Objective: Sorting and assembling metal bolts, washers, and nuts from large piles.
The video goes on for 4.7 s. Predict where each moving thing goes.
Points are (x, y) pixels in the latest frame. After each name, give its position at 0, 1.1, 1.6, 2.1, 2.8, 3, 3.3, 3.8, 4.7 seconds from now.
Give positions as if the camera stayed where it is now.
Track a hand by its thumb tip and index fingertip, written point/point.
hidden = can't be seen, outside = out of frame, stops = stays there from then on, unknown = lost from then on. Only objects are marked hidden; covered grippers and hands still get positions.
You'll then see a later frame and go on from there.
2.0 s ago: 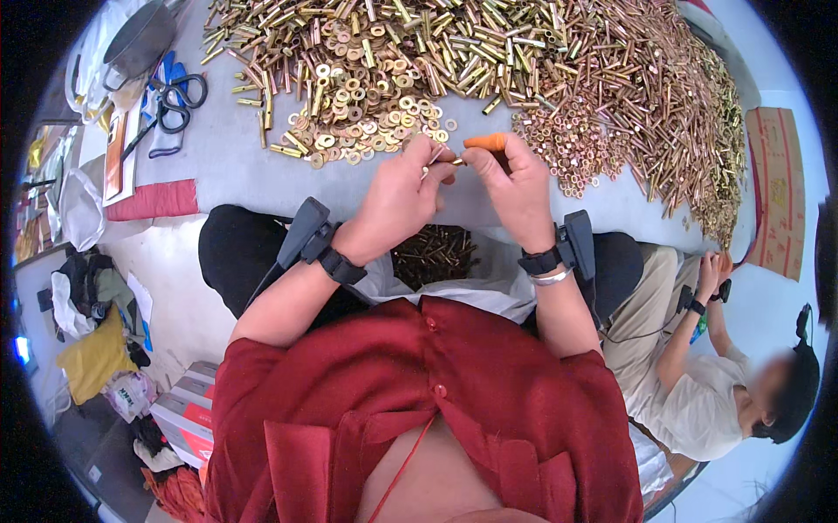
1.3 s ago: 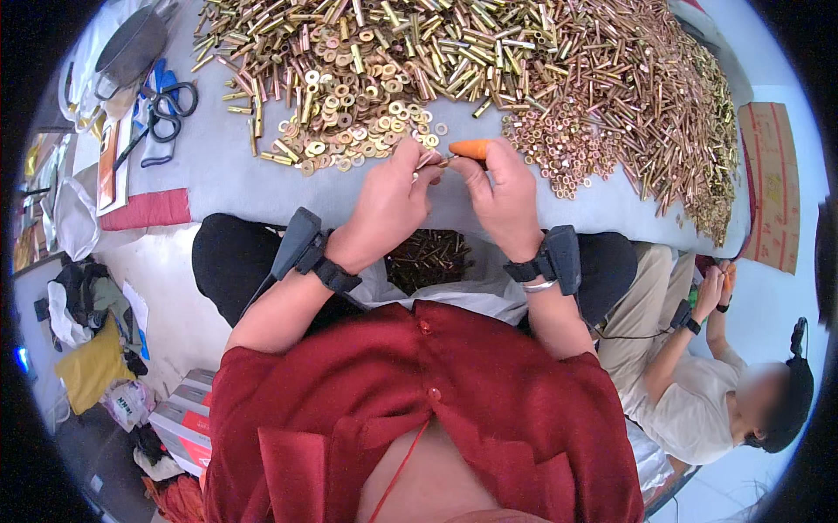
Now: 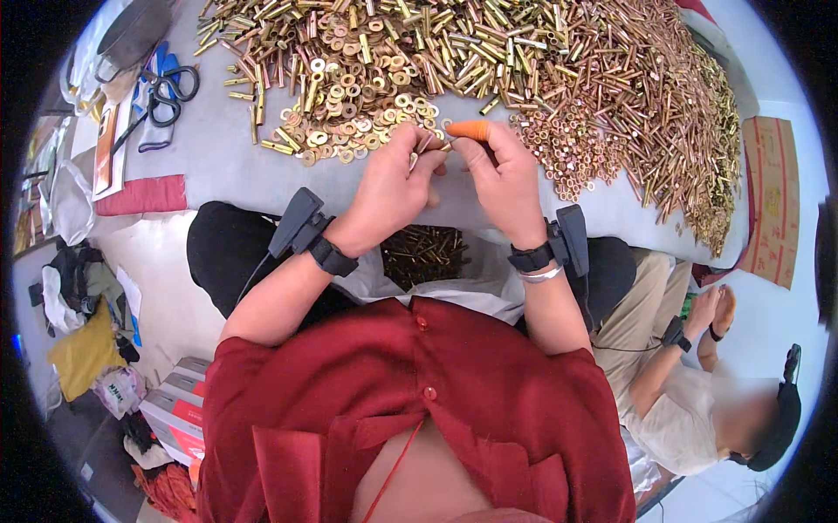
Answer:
brass sleeve bolt assembly: (444, 148) (441, 151) (441, 149) (454, 150) (444, 138) (468, 181) hidden hidden hidden
brass bolt sleeve: (490, 106) (490, 106) (490, 106) (490, 106) (490, 106) (490, 106) (483, 120) (472, 145) (431, 138)
small bunch of copper-colored bolts: (420, 146) (419, 149) (410, 158) (411, 159) (412, 137) (422, 172) (428, 157) (408, 172) (388, 147)
left hand: (439, 154)/(434, 151) (435, 160)/(430, 154) (438, 157)/(436, 154) (445, 158)/(443, 154) (438, 146)/(442, 148) (451, 169)/(456, 170) (446, 168)/(449, 168) (445, 171)/(450, 164) (427, 139)/(428, 146)
right hand: (460, 145)/(459, 134) (462, 149)/(460, 139) (459, 143)/(463, 131) (470, 138)/(472, 119) (532, 135)/(477, 124) (493, 138)/(479, 131) (493, 116)/(485, 102) (487, 148)/(488, 133) (453, 125)/(463, 120)

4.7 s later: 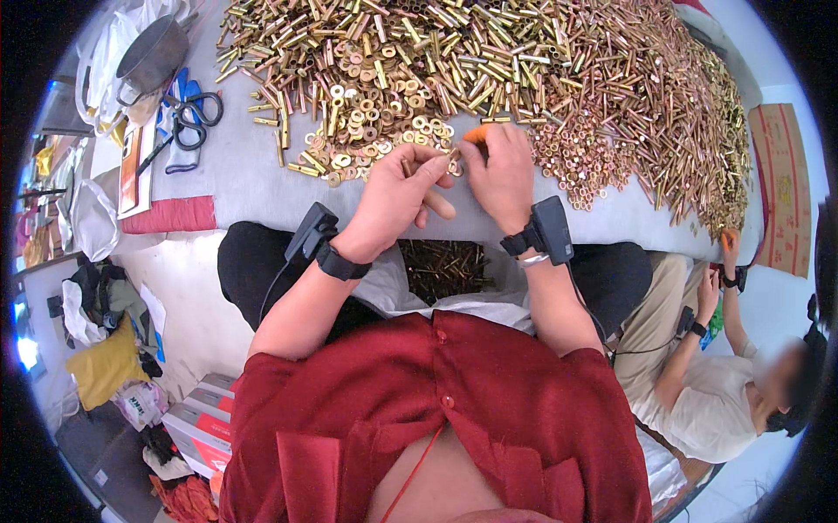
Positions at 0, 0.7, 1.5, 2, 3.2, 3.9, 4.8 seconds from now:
brass bolt sleeve: (446, 157) (450, 167) (462, 176) (469, 178) (462, 163) hidden hidden
brass bolt sleeve: (495, 119) (495, 119) (495, 119) (495, 119) hidden hidden (477, 171)
small bunch of copper-colored bolts: (407, 167) (416, 174) (425, 181) (432, 180) (425, 169) (454, 190) hidden
left hand: (444, 158)/(445, 165) (446, 163)/(448, 164) (457, 181)/(453, 179) (459, 179)/(459, 174) (455, 164)/(461, 164) (469, 202)/(481, 196) (456, 177)/(458, 188)
right hand: (467, 144)/(476, 138) (515, 161)/(529, 153) (480, 176)/(484, 169) (486, 179)/(484, 163) (544, 142)/(483, 135) (497, 129)/(490, 112) (497, 163)/(487, 154)

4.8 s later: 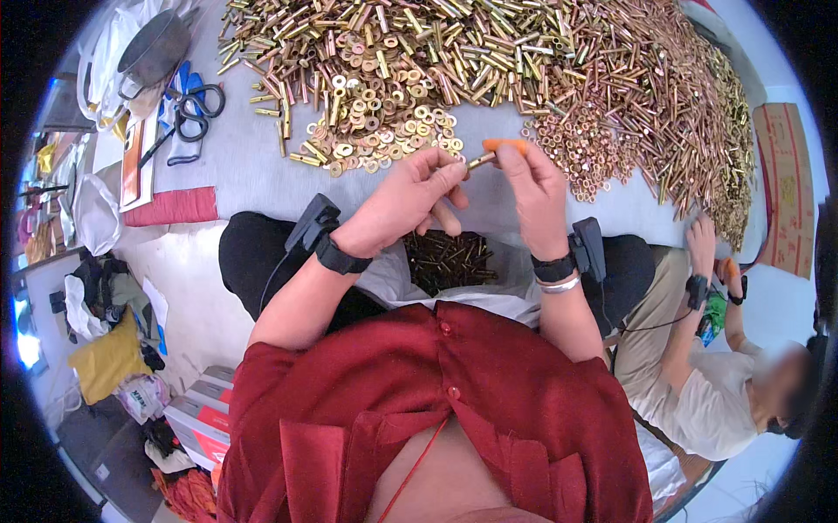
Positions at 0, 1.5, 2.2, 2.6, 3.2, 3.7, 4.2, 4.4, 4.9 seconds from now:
brass bolt sleeve: (481, 161) (459, 159) (468, 164) (467, 170) (475, 168) (481, 166) (483, 162) (480, 160) (464, 165)
left hand: (460, 167)/(462, 178) (456, 160)/(454, 164) (460, 168)/(454, 166) (462, 174)/(457, 168) (470, 173)/(466, 167) (476, 172)/(470, 164) (472, 168)/(466, 158) (468, 165)/(461, 157) (457, 166)/(458, 163)
right hand: (501, 153)/(490, 144) (514, 146)/(532, 140) (483, 161)/(485, 153) (480, 166)/(482, 156) (485, 163)/(484, 157) (494, 162)/(490, 153) (496, 161)/(492, 148) (496, 159)/(491, 146) (484, 168)/(479, 152)

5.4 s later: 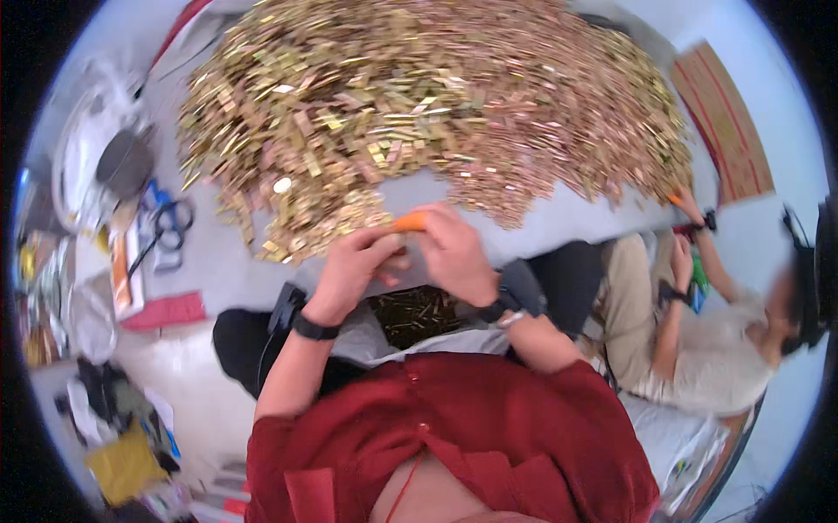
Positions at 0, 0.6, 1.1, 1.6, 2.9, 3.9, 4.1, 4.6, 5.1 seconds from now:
left hand: (395, 234)/(401, 236) (424, 243)/(423, 244) (413, 243)/(411, 241) (409, 245)/(406, 241) (412, 238)/(413, 235) (347, 204)/(349, 208) (260, 185)/(252, 192) (272, 184)/(263, 191) (274, 193)/(273, 202)
right hand: (417, 235)/(406, 224) (442, 234)/(436, 225) (437, 231)/(432, 220) (431, 240)/(427, 229) (427, 222)/(416, 213) (490, 200)/(463, 218) (476, 204)/(455, 219) (472, 213)/(452, 231) (451, 203)/(434, 223)

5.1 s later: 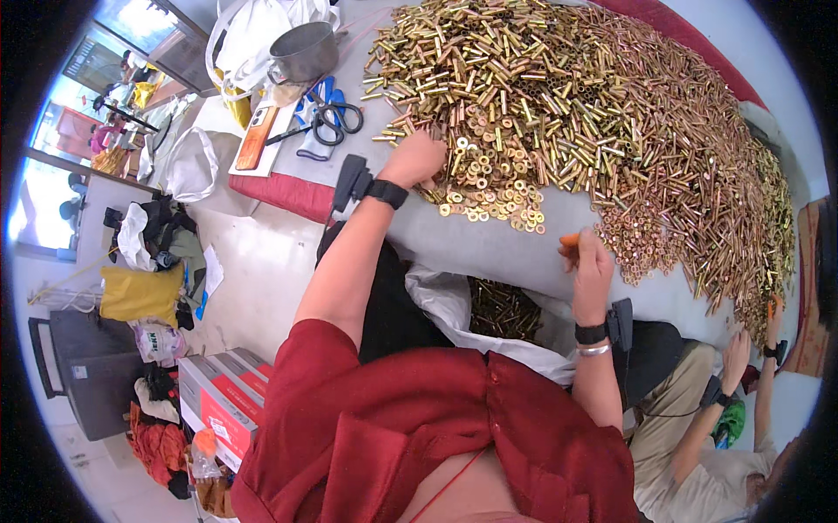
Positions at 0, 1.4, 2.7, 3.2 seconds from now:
left hand: (436, 148)/(429, 155) (427, 158)/(442, 138) (437, 121)/(435, 136) (445, 163)/(434, 146)
right hand: (588, 232)/(565, 241) (515, 156)/(502, 132) (508, 143)/(504, 134) (467, 132)/(469, 131)

